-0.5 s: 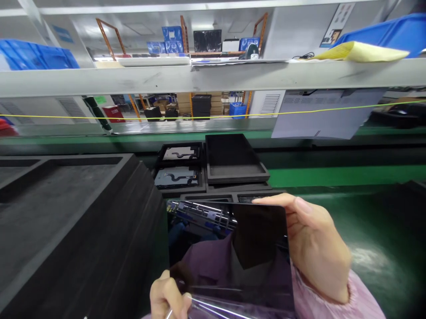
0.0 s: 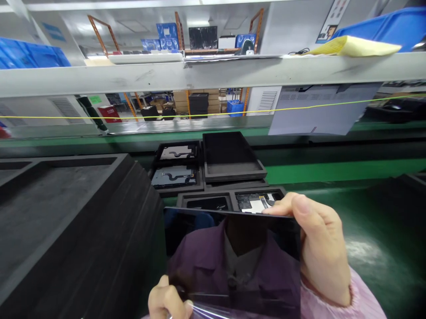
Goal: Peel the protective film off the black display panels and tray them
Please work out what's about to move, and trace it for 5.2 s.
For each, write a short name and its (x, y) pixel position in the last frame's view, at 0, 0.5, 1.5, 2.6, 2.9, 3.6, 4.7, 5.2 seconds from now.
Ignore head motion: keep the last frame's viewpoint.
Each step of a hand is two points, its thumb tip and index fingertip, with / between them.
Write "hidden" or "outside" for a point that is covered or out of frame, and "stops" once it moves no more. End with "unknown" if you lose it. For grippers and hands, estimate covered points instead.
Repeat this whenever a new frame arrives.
black display panel: (232, 268) (225, 265) (203, 263) (224, 274) (221, 269) (222, 253) (224, 237) (229, 226)
clear protective film: hidden (228, 301) (201, 264) (213, 206) (218, 203) (222, 205) (210, 210) (208, 194)
right hand: (289, 196)/(266, 218) (282, 201)/(268, 187) (241, 262)/(211, 290) (235, 213)/(249, 232) (237, 214)/(251, 238) (236, 196)/(251, 217) (231, 188)/(243, 201) (231, 180)/(239, 192)

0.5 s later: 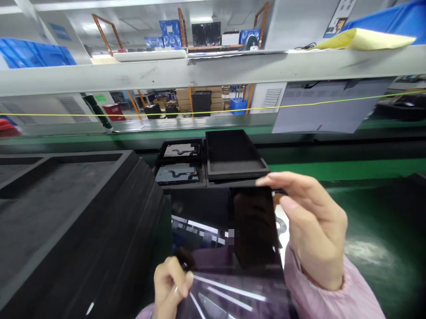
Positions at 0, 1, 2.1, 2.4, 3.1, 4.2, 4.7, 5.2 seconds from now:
black display panel: (228, 257) (206, 256) (226, 264) (224, 261) (225, 247) (227, 231) (232, 221) (235, 229)
clear protective film: (230, 292) (205, 256) (217, 200) (221, 199) (225, 201) (213, 206) (212, 189) (212, 187)
left hand: (190, 274)/(179, 298) (183, 218)/(182, 190) unknown
right hand: (285, 196)/(272, 182) (243, 255)/(214, 280) (238, 208)/(252, 226) (240, 208)/(253, 232) (239, 192)/(254, 212) (234, 184)/(246, 197) (234, 176)/(242, 188) (247, 176)/(252, 186)

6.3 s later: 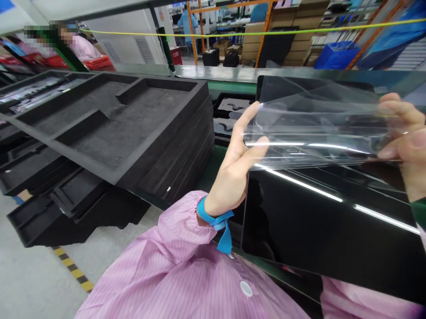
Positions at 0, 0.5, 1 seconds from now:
black display panel: (326, 186) (322, 184) (320, 195)
clear protective film: (319, 128) (326, 125) (331, 123)
left hand: (267, 135)/(273, 100) (235, 129)/(261, 101) unknown

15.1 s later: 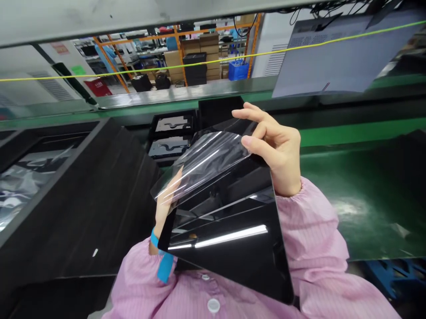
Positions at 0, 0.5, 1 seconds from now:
black display panel: (226, 213) (226, 211) (227, 198)
clear protective film: (203, 164) (200, 165) (189, 161)
right hand: (243, 139)/(255, 154) (242, 140)/(253, 154) (230, 139)/(238, 150)

